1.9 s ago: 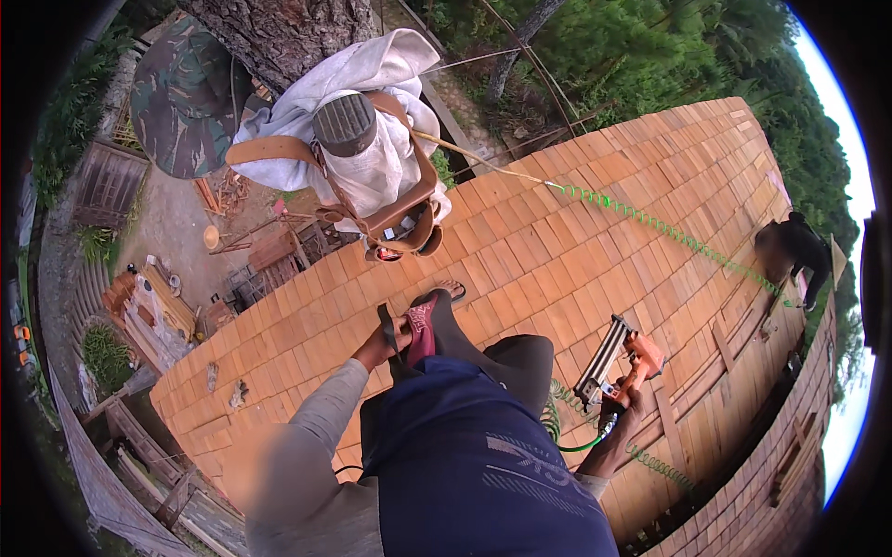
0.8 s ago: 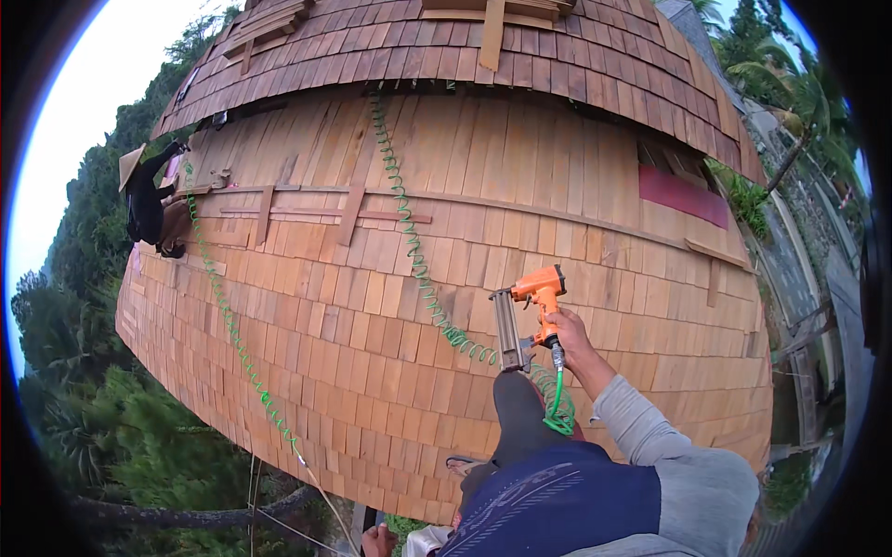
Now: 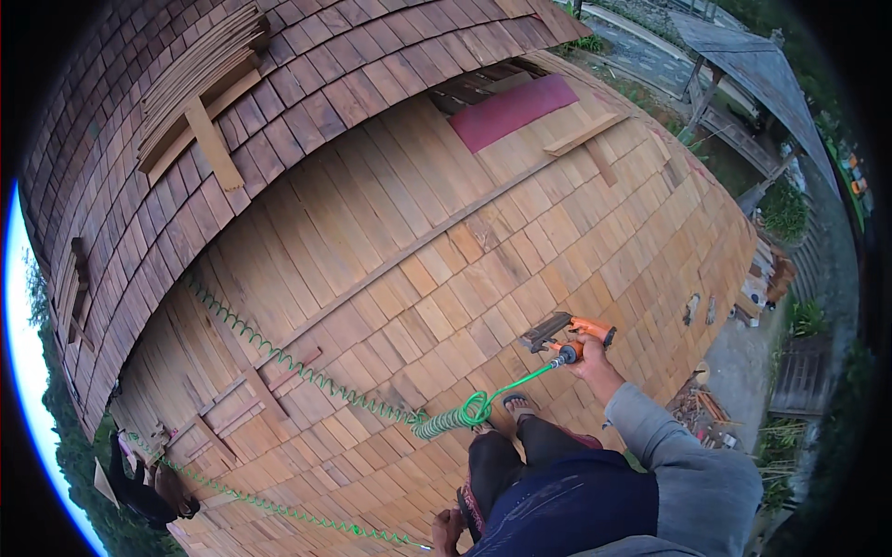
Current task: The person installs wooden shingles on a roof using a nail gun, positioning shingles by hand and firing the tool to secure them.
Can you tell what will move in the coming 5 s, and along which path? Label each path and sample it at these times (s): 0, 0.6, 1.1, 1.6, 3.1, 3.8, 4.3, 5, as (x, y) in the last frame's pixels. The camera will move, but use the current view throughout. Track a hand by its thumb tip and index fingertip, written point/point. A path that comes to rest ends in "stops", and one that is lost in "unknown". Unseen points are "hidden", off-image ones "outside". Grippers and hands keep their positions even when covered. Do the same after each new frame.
orange pneumatic nail gun with green hose: (577, 337) (622, 372) (639, 307) (672, 253) (640, 265) (650, 249) (650, 265) (668, 262)
left hand: (456, 505)/(462, 519) (465, 411)/(465, 419) (479, 340)/(473, 349) (529, 332)/(521, 343) (469, 323)/(467, 341) (551, 261)/(531, 272) (507, 274)/(503, 292) (498, 233)/(497, 243)
right hand: (576, 333)/(574, 332) (624, 369)/(621, 365) (641, 302)/(634, 302) (670, 248)/(667, 257) (632, 272)/(635, 268) (644, 259)/(647, 257) (645, 273)/(648, 265) (660, 272)/(663, 268)

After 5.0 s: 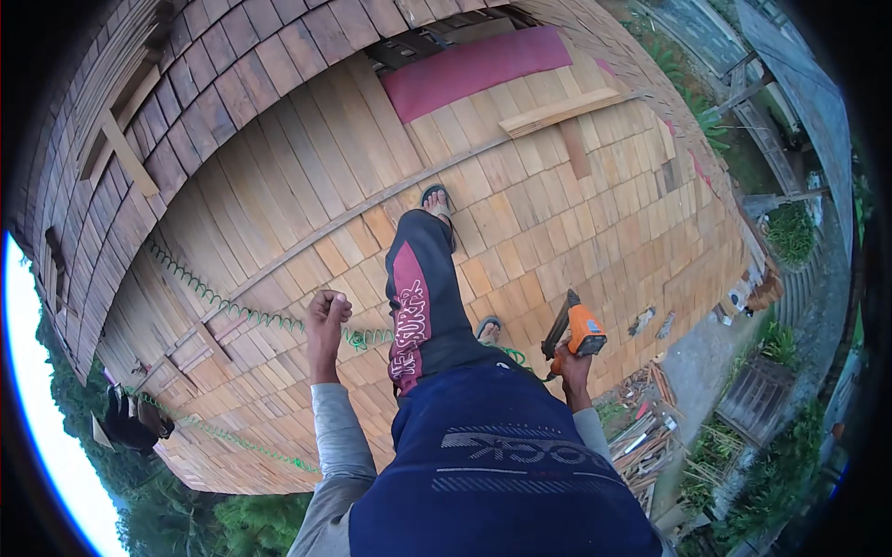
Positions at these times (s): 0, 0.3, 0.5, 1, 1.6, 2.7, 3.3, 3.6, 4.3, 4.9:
orange pneumatic nail gun with green hose: (576, 336) (574, 334) (571, 325) (571, 276) (570, 215) (553, 202) stops
long wooden shingle: hidden hidden hidden hidden (576, 109) (506, 68) (443, 78) (438, 81) (436, 85) (421, 88)
left hand: (341, 292)/(343, 297) (392, 230)/(390, 235) (412, 231)/(409, 235) (445, 136)/(439, 140) (521, 134)/(516, 131) (478, 101)/(478, 106) (458, 130)/(449, 113) (455, 116)/(448, 101) (449, 108)/(433, 94) (440, 101)/(418, 91)
right hand: (560, 343)/(566, 341) (556, 347)/(561, 342) (553, 338)/(559, 333) (554, 282)/(562, 277) (558, 213)/(561, 216) (542, 204)/(547, 202) stops

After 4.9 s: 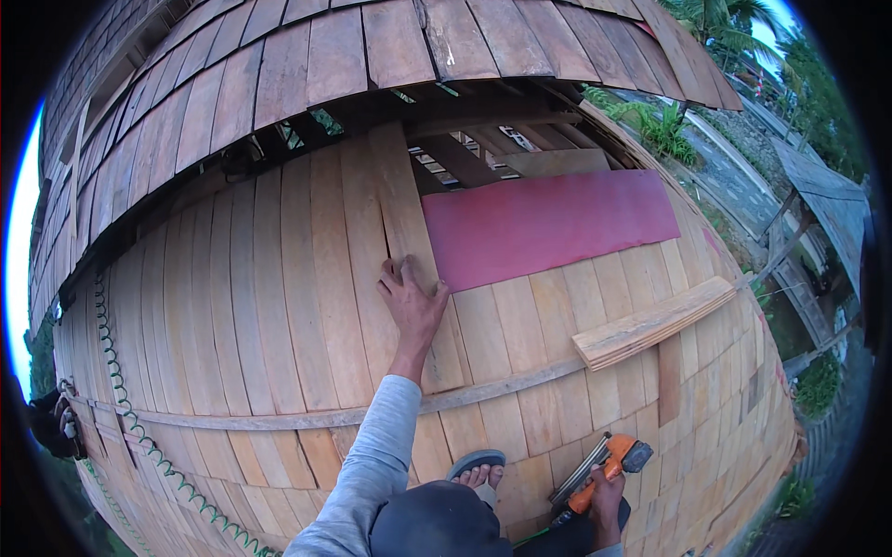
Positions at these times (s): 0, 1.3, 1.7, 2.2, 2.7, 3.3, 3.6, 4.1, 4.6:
orange pneumatic nail gun with green hose: (615, 460) (590, 432) (498, 329) (454, 291) (456, 291) (463, 281) (418, 263) (378, 284) (393, 286)
long wooden shingle: (411, 251) (408, 261) (409, 268) (413, 271) (413, 266) (408, 256) stops
left hand: (444, 281)/(408, 255) (431, 277)/(413, 248) (410, 275)/(413, 250) (413, 272)/(414, 247) (409, 269)/(415, 248) (372, 266)/(371, 242) (310, 291)/(304, 272) (294, 293)/(284, 276) (303, 309)/(294, 294)
right hand: (592, 468)/(600, 461) (565, 452)/(570, 445) (492, 344)/(498, 314) (455, 312)/(464, 286) (457, 313)/(468, 283) (460, 301)/(469, 274) (421, 287)/(424, 261) (411, 307)/(408, 284) (411, 314)/(416, 285)

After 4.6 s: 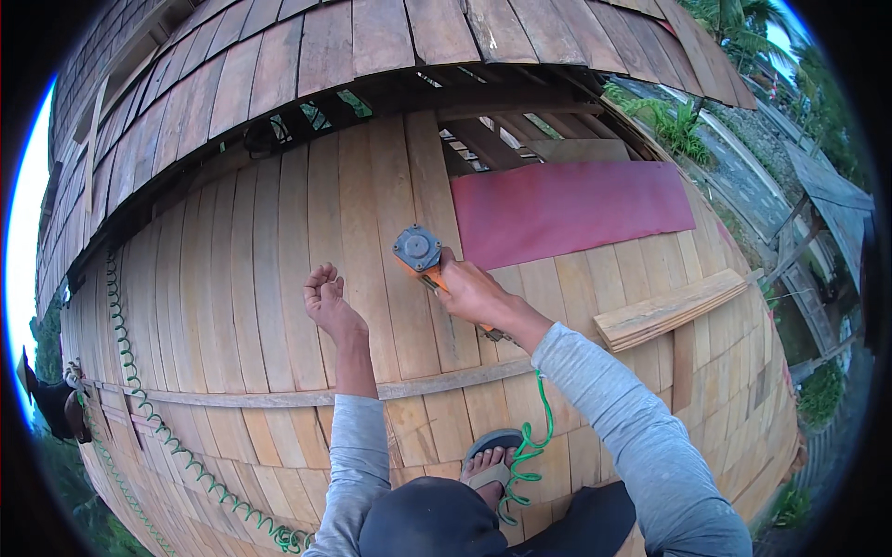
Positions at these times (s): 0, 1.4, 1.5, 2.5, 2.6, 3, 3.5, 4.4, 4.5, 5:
orange pneumatic nail gun with green hose: (425, 262) (420, 106) (414, 106) (467, 162) (523, 212) (651, 427) (638, 431) (645, 422) stops
long wooden shingle: (676, 305) (676, 305) (676, 305) (676, 305) (676, 305) (676, 305) (684, 304) (555, 211) (524, 222) (518, 208)
left hand: (331, 283)/(321, 268) (476, 285)/(442, 240) (475, 285)/(440, 240) (455, 274)/(432, 240) (453, 271)/(436, 240) (485, 262)/(472, 252) (628, 337)/(615, 311) (528, 306)/(518, 310) (516, 323)/(505, 329) (509, 289)/(507, 298)
right hand: (442, 289)/(448, 262) (411, 108)/(413, 92) (408, 108)/(410, 94) (453, 164)/(460, 159) (510, 225)/(518, 218) (643, 442)/(654, 422) (631, 440)/(645, 432) (634, 433)/(647, 423) stops

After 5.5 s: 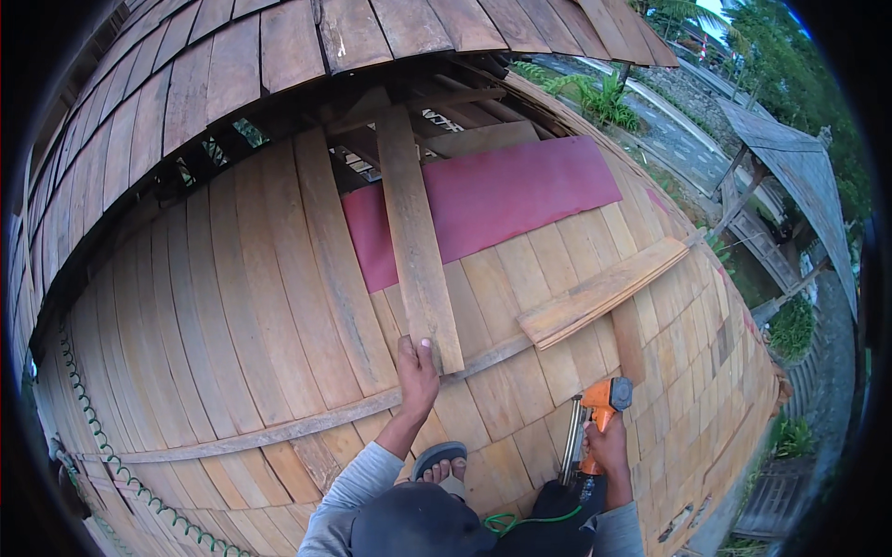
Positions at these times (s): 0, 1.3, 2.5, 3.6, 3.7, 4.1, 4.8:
orange pneumatic nail gun with green hose: (599, 411) (603, 414) (480, 342) (434, 281) (434, 281) (429, 283) (407, 278)
long wooden shingle: (415, 240) (377, 242) (380, 251) (382, 261) (382, 261) (381, 257) (373, 243)
left hand: (425, 338)/(422, 343) (417, 290)/(411, 265) (404, 257)/(400, 242) (386, 238)/(396, 229) (387, 239)/(397, 229) (382, 238)/(395, 232) (327, 224)/(332, 208)
right hand: (586, 425)/(602, 409) (591, 424)/(603, 411) (470, 360)/(477, 335) (431, 305)/(442, 275) (430, 305)/(442, 275) (429, 307)/(441, 280) (409, 298)/(417, 269)

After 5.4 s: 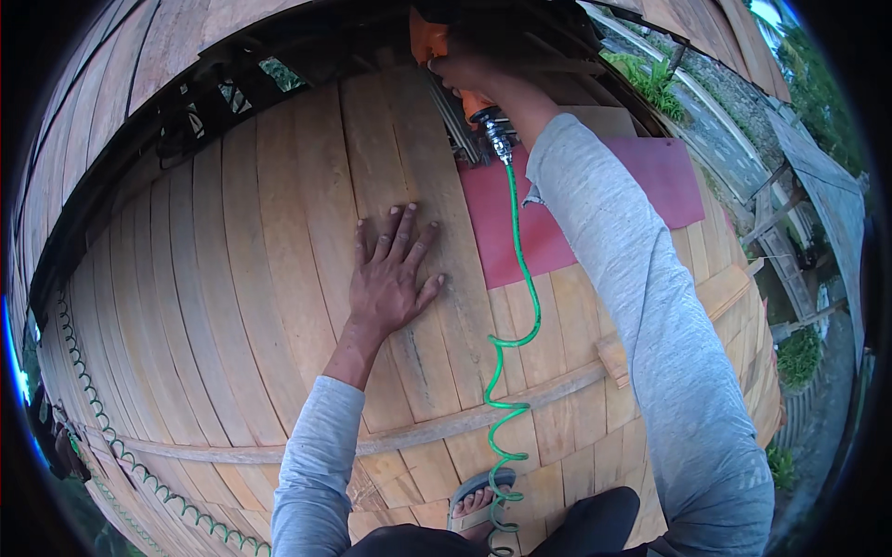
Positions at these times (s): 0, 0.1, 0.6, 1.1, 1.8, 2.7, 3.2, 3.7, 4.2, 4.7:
orange pneumatic nail gun with green hose: (446, 67) (427, 62) (418, 52) (434, 48) (662, 450) (632, 454) (660, 414) (669, 432) (648, 426) (636, 449)
long wooden shingle: (718, 295) (718, 295) (718, 295) (718, 295) (718, 295) (670, 277) (571, 278) (649, 343) stops
stack of wooden shingles: (721, 302) (721, 302) (721, 302) (721, 302) (721, 302) (721, 302) (721, 302) (714, 434) (703, 437) (748, 318)
right hand: (426, 59)/(439, 43) (415, 58)/(427, 39) (402, 58)/(412, 43) (422, 57)/(434, 40) (646, 466)/(658, 446) (620, 461)/(639, 448) (651, 422)/(669, 416) (659, 435)/(671, 429) (640, 444)/(653, 442) (627, 454)/(643, 447)

